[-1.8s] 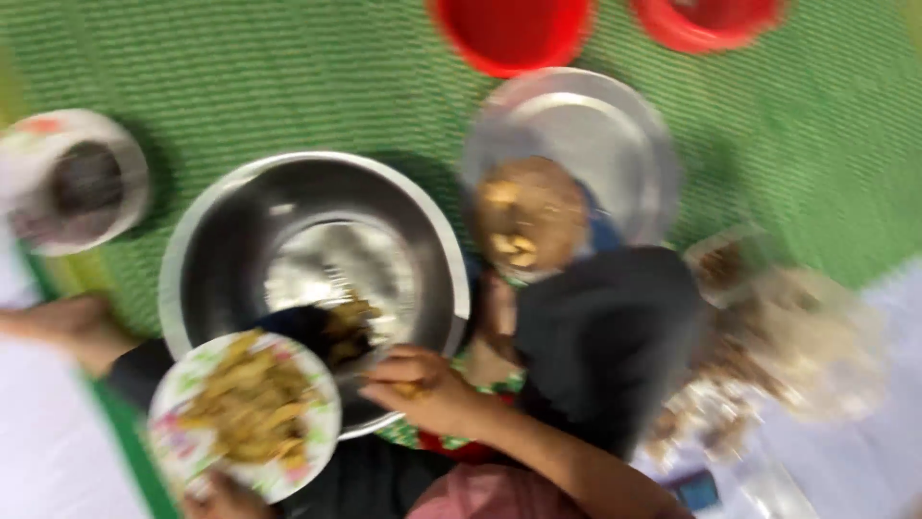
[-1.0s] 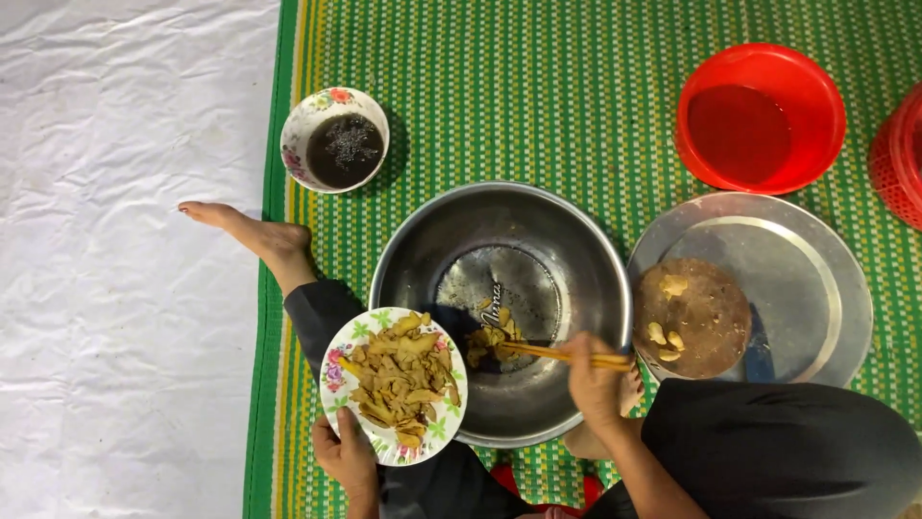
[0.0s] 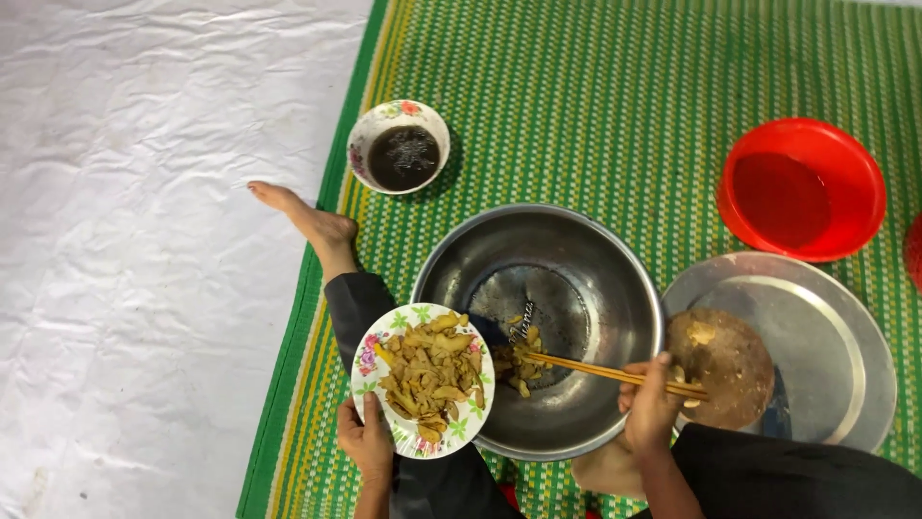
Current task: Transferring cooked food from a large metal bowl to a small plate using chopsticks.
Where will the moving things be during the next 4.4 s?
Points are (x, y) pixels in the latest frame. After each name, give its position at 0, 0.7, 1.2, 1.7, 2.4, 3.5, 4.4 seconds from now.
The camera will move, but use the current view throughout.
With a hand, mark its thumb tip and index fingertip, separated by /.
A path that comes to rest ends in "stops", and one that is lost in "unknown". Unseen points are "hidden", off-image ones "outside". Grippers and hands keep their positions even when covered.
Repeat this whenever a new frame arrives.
small floral plate with food: (422, 381) (418, 378) (416, 378) (414, 377) (391, 369) (410, 381) (417, 386)
wooden chopsticks: (612, 373) (539, 364) (593, 355) (584, 375) (543, 352) (589, 389) (558, 389)
left hand: (368, 397)/(368, 399) (361, 398)/(364, 399) (359, 399)/(361, 400) (359, 399)/(361, 401) (349, 393)/(349, 388) (360, 403)/(359, 410) (362, 402)/(364, 410)
right hand: (667, 357)/(630, 373) (536, 359)/(540, 367) (632, 343)/(607, 358) (590, 356)/(587, 372) (520, 361)/(533, 370) (559, 374)/(555, 375) (540, 371)/(537, 386)

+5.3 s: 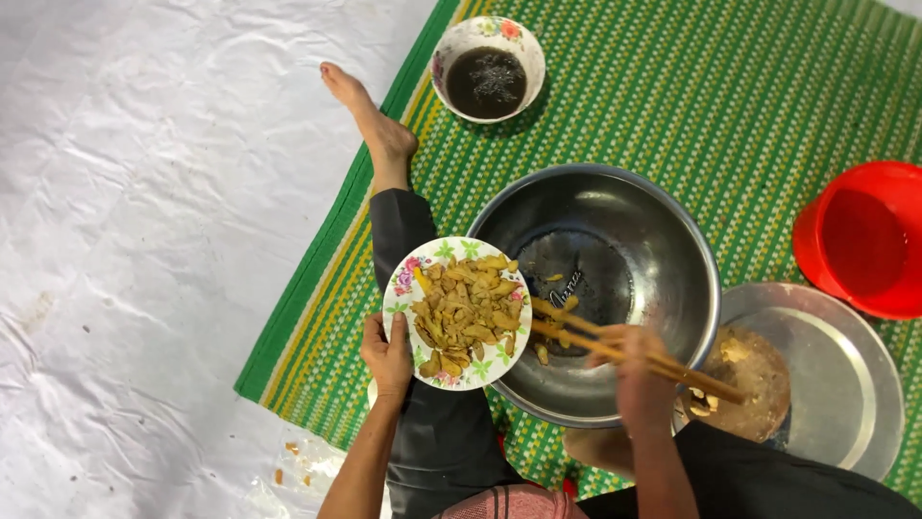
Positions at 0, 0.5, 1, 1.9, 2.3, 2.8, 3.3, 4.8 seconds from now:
wooden chopsticks: (631, 352) (621, 344) (629, 351) (592, 359) (636, 360) (628, 364) (594, 374) (602, 350)
right hand: (630, 332)/(601, 335) (619, 323)/(605, 326) (649, 327)/(612, 337) (597, 340)/(573, 348) (631, 341)/(618, 351) (633, 343)/(609, 349) (590, 361)/(580, 364) (595, 333)/(591, 341)

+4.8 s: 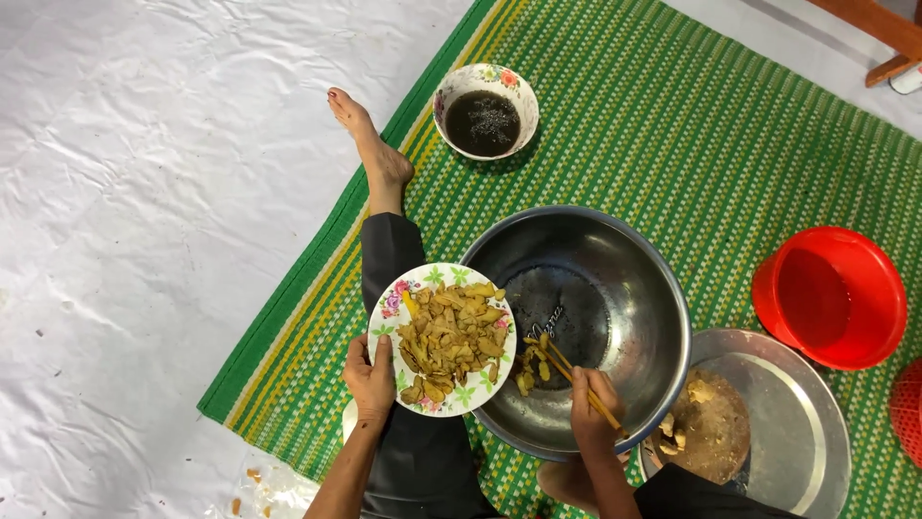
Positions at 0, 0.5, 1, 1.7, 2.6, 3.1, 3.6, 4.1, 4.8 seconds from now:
wooden chopsticks: (585, 389) (640, 400) (544, 406) (606, 386) (590, 386) (610, 384) (601, 369) (575, 369) (601, 378)
right hand: (580, 372)/(575, 379) (663, 384)/(620, 387) (527, 391)/(516, 396) (603, 371)/(590, 373) (580, 375)/(580, 376) (621, 365)/(599, 369) (606, 353)/(583, 351) (571, 355)/(564, 359) (594, 360)/(573, 358)

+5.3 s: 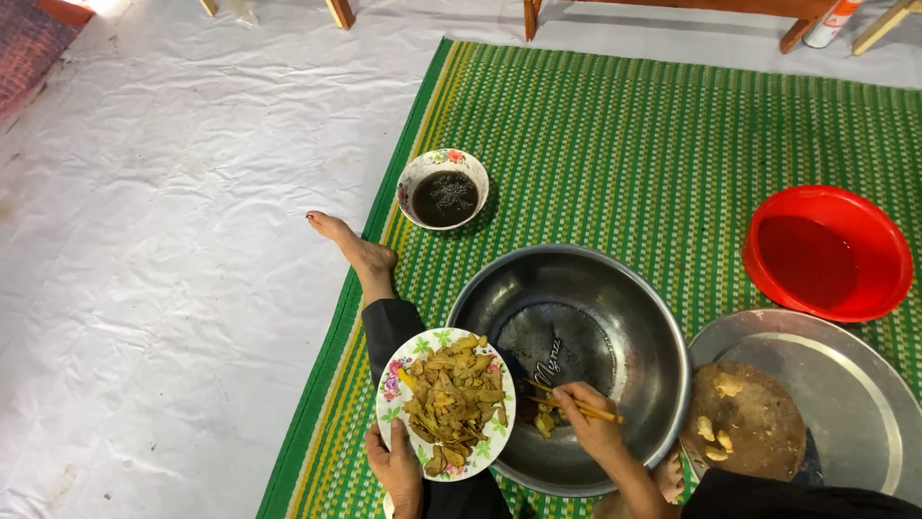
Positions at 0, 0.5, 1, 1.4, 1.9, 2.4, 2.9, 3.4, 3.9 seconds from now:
wooden chopsticks: (576, 405) (611, 409) (626, 411) (599, 415) (637, 405) (622, 411) (591, 435) (578, 432) (593, 435)
right hand: (559, 395)/(556, 398) (604, 391)/(603, 414) (630, 389)/(613, 400) (582, 406)/(584, 413) (657, 382)/(628, 397) (607, 402)/(600, 405) (586, 421)/(586, 434) (569, 419)/(554, 420) (588, 420)/(581, 431)

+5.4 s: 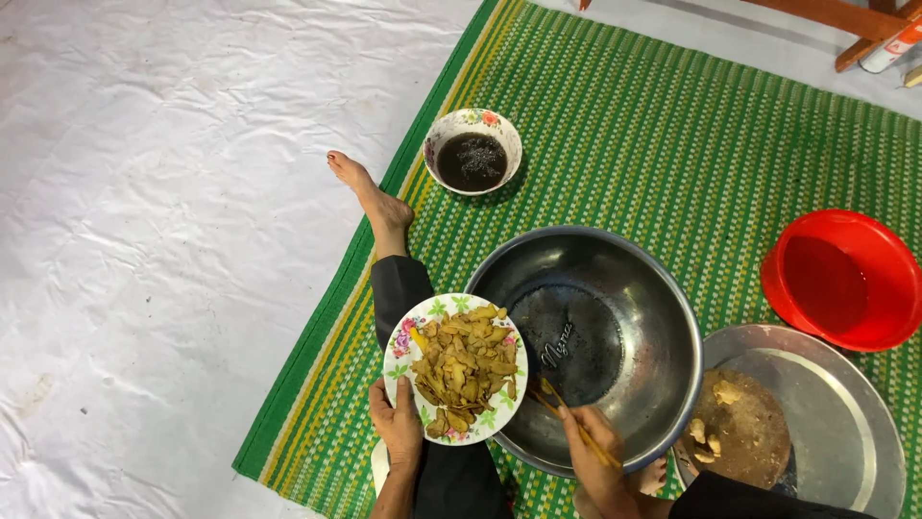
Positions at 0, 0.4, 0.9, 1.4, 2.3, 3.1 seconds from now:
wooden chopsticks: (579, 425) (618, 414) (630, 420) (600, 409) (572, 409) (630, 419)
right hand: (564, 415)/(567, 420) (618, 396)/(604, 400) (628, 407)/(607, 411) (588, 401)/(586, 404) (565, 395)/(568, 412) (636, 411)/(617, 410)

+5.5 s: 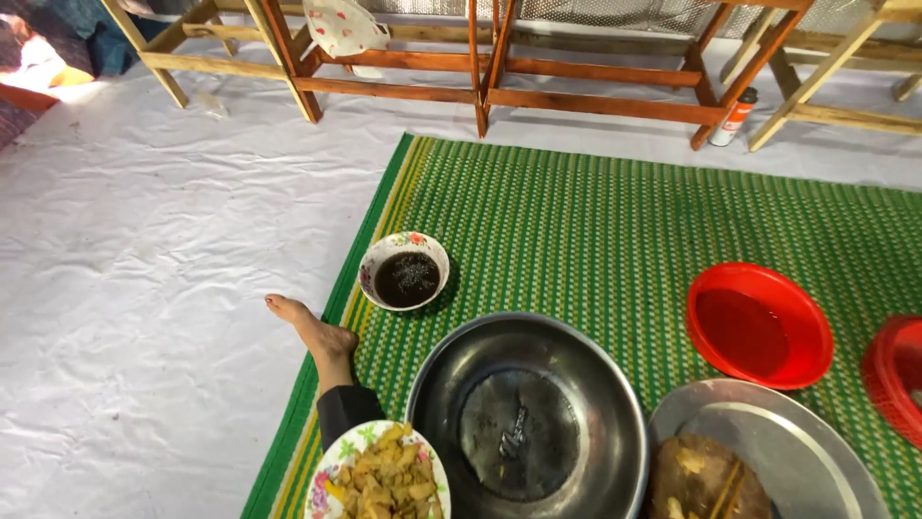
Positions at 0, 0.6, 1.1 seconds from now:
small floral plate with food: (377, 479) (378, 425) (418, 447)
large metal bowl: (526, 428) (542, 288) (562, 269)
left hand: (270, 302)/(276, 309) (271, 268)/(274, 287) (321, 357)/(323, 358)

